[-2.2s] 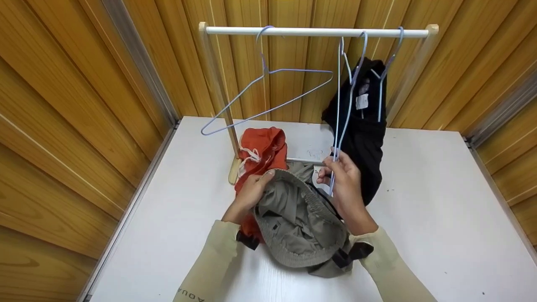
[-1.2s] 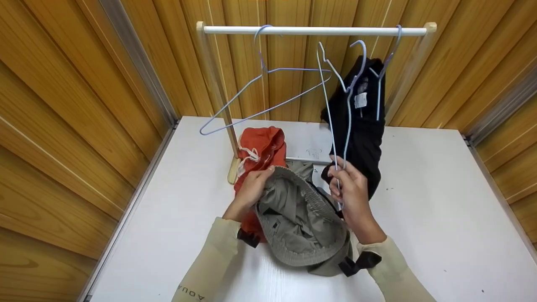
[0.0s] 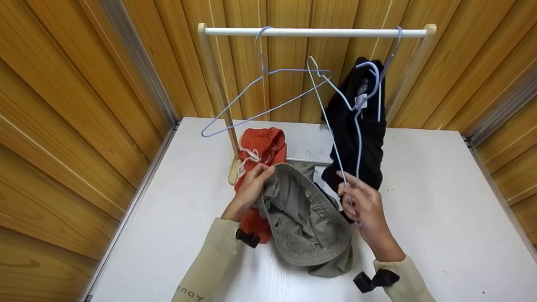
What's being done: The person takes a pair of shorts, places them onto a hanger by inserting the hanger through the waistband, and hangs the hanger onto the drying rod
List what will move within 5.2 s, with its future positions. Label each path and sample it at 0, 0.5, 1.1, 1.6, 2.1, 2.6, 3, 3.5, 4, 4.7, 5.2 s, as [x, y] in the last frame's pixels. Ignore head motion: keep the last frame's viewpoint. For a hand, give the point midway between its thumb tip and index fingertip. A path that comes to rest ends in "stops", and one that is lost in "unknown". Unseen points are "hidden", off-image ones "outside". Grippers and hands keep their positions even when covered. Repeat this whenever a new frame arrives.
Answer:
olive-grey shorts: [307, 216] [306, 215] [300, 212] [295, 207] [291, 202] [290, 201] [289, 201] [287, 201] [286, 202] [289, 205] [291, 207]
light blue wire hanger: [346, 134] [346, 137] [343, 139] [335, 144] [329, 153] [327, 164] [326, 172] [325, 178] [320, 184] [313, 189] [303, 188]
left hand: [279, 173] [275, 168] [270, 159] [262, 153] [253, 147] [251, 145] [252, 148] [248, 150] [248, 149] [254, 155] [259, 158]
right hand: [346, 182] [349, 186] [349, 191] [348, 195] [348, 205] [354, 214] [359, 219] [365, 223] [371, 228] [365, 231] [357, 232]

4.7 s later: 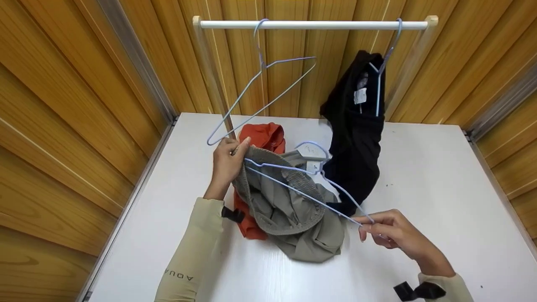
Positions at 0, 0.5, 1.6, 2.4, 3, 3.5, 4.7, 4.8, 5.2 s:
light blue wire hanger: [311, 185] [302, 184] [295, 182] [294, 182] [292, 183] [292, 183] [289, 181] [288, 181] [283, 181]
left hand: [252, 151] [257, 154] [265, 160] [276, 166] [285, 173] [289, 172] [294, 176] [293, 176] [289, 173]
right hand: [364, 227] [356, 228] [343, 224] [341, 223] [339, 224] [337, 223] [334, 222] [334, 224] [336, 217]

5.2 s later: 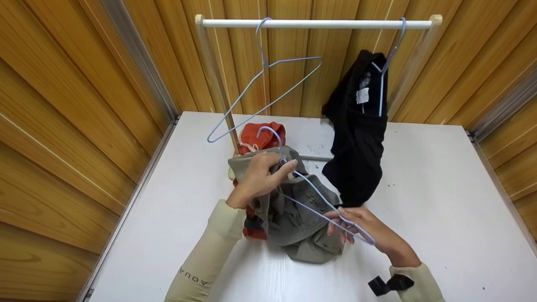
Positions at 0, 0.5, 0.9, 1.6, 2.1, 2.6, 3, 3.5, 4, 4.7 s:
olive-grey shorts: [296, 206] [297, 206] [296, 206] [295, 206] [297, 206] [307, 206] [314, 208] [316, 210] [314, 210] [307, 207]
light blue wire hanger: [284, 180] [280, 177] [274, 174] [268, 171] [266, 170] [266, 170] [267, 170] [268, 172] [269, 173] [281, 178]
left hand: [290, 173] [286, 167] [281, 163] [272, 160] [267, 158] [265, 159] [267, 160] [269, 161] [272, 163] [288, 170]
right hand: [337, 217] [338, 215] [338, 216] [336, 221] [344, 211] [363, 202] [380, 196] [387, 192] [389, 185] [367, 180]

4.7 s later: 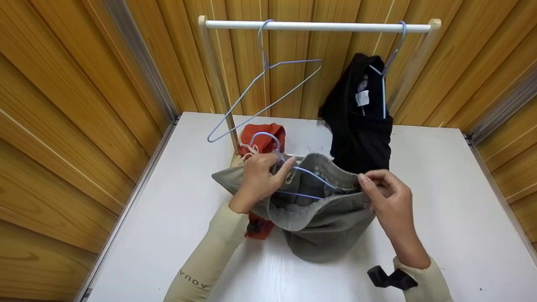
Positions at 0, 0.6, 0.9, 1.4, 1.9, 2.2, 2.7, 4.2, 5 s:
olive-grey shorts: [307, 207] [305, 206] [304, 206] [304, 208] [304, 209] [304, 209] [309, 208] [321, 209] [321, 207]
light blue wire hanger: [281, 178] [286, 180] [287, 179] [285, 179] [282, 181] [286, 180] [300, 178] [310, 176] [303, 173]
left hand: [288, 170] [295, 174] [293, 173] [292, 171] [289, 172] [290, 171] [281, 169] [271, 168] [264, 167]
right hand: [366, 181] [349, 178] [340, 182] [339, 193] [345, 199] [351, 199] [366, 196] [376, 195] [383, 195]

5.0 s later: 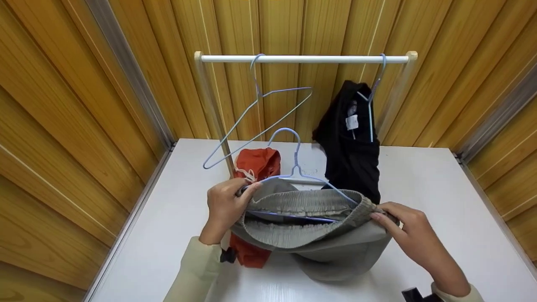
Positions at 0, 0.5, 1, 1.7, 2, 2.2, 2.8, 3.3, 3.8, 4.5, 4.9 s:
olive-grey shorts: [317, 232] [316, 234] [315, 238] [318, 243] [318, 242] [322, 242] [336, 236] [346, 221] [353, 206] [343, 191] [334, 186]
light blue wire hanger: [298, 197] [299, 200] [299, 204] [300, 209] [301, 208] [303, 206] [324, 194] [350, 170] [369, 148] [354, 127] [344, 122]
left hand: [260, 192] [262, 193] [264, 194] [265, 195] [267, 191] [269, 189] [265, 172] [266, 172] [264, 176] [264, 182] [264, 184]
right hand: [378, 217] [371, 227] [377, 244] [367, 250] [371, 252] [376, 251] [398, 238] [418, 229] [421, 216] [394, 186] [378, 173]

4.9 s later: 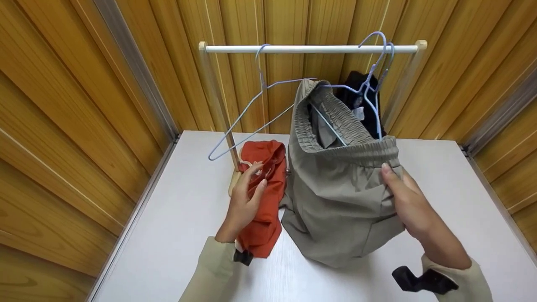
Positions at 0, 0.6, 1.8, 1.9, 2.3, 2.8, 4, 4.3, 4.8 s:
olive-grey shorts: [340, 178] [331, 175] [316, 175] stops
light blue wire hanger: [351, 113] [340, 111] [326, 110] [324, 110] stops
left hand: [269, 175] [269, 182] [268, 190] [268, 192] [267, 192] [261, 192] [258, 199] [257, 199] [262, 198]
right hand: [384, 165] [365, 155] [344, 151] [341, 154] [337, 165] [338, 170] [322, 185] [308, 185] [289, 192]

